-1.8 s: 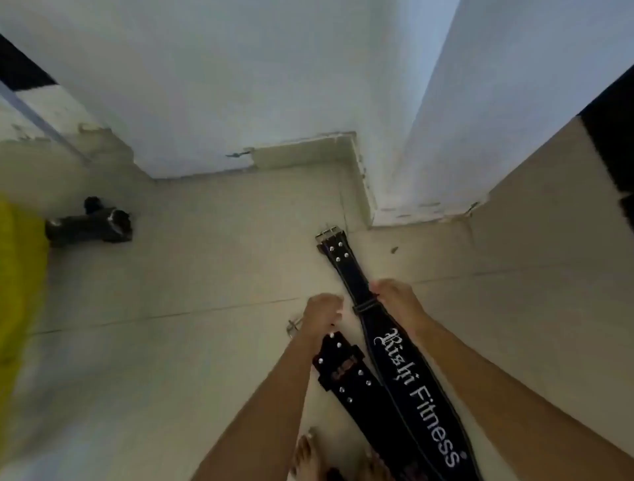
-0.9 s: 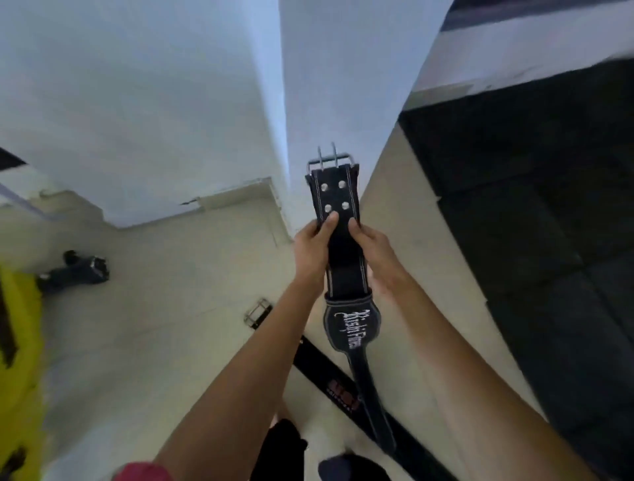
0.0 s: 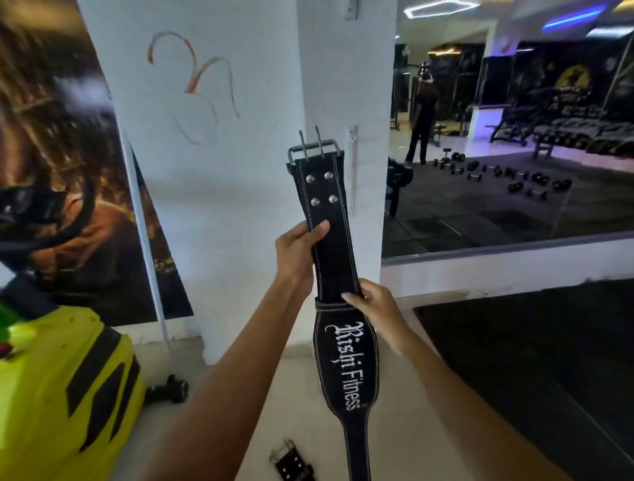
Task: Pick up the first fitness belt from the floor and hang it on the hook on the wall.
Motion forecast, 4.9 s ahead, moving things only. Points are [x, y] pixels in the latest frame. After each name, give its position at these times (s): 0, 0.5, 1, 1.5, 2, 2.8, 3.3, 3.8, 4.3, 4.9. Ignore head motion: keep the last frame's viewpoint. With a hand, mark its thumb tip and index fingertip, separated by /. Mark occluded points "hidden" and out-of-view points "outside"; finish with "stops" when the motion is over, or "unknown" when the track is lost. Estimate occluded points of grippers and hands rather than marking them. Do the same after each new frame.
black Rishi Fitness belt: [348, 365] [355, 388] [362, 351] [373, 351] [377, 343] [348, 394] [358, 422] [382, 429] [356, 398] [362, 392]
left hand: [331, 231]/[333, 224] [347, 288]/[351, 288] [351, 259]/[354, 255] [356, 255]/[356, 247] [370, 372]/[373, 362] [356, 273]/[356, 266] [338, 263]/[351, 253] [362, 218]/[371, 212] [352, 202]/[366, 211] [330, 186]/[349, 202]
right hand: [342, 290]/[338, 285] [362, 261]/[359, 266] [359, 249]/[361, 239] [382, 274]/[379, 269] [389, 265]/[387, 262] [380, 287]/[361, 297] [355, 265]/[352, 255] [373, 188]/[354, 201] [373, 194]/[359, 202] [354, 170]/[341, 200]

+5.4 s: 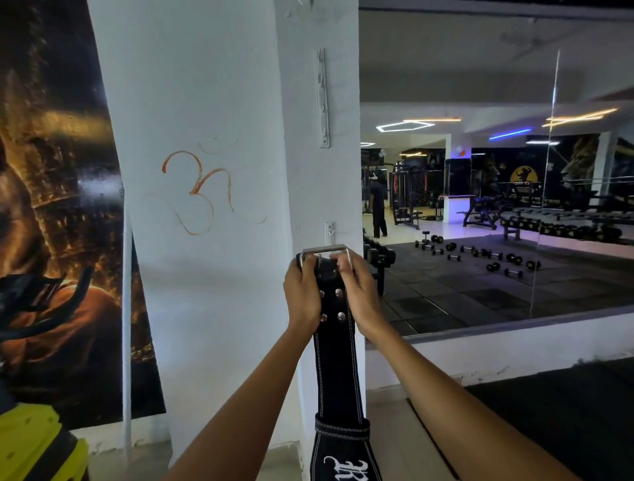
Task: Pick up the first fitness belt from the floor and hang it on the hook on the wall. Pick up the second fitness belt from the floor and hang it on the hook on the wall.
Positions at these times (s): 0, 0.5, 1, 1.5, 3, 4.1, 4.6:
black Rishi Fitness belt: [343, 456] [345, 259] [326, 203] [332, 181] [330, 221] hidden hidden
left hand: [309, 258]/[319, 263] [310, 175]/[321, 200] [310, 113]/[317, 131] [310, 109]/[308, 113] [326, 233]/[329, 232] outside outside
right hand: [339, 256]/[332, 248] [345, 171]/[334, 194] [338, 110]/[333, 132] [334, 104]/[332, 114] [341, 230]/[340, 229] outside outside

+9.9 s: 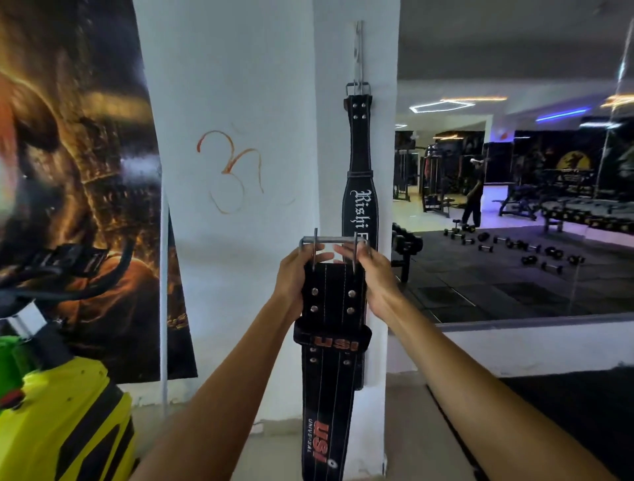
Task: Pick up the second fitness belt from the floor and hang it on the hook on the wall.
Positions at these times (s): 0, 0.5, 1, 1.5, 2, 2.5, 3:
black USI belt with red logo: [326, 431] [334, 437] [335, 438] [330, 315] [357, 187] [354, 148] [355, 147]
left hand: [313, 242]/[327, 250] [304, 252]/[317, 268] [293, 243]/[308, 264] [308, 173]/[321, 195] [343, 63]/[342, 80] [342, 53]/[336, 60] [352, 65]/[347, 68]
right hand: [355, 236]/[337, 244] [343, 237]/[326, 245] [342, 238]/[326, 254] [363, 177]/[353, 194] [384, 65]/[380, 80] [372, 54]/[371, 60] [365, 60]/[371, 68]

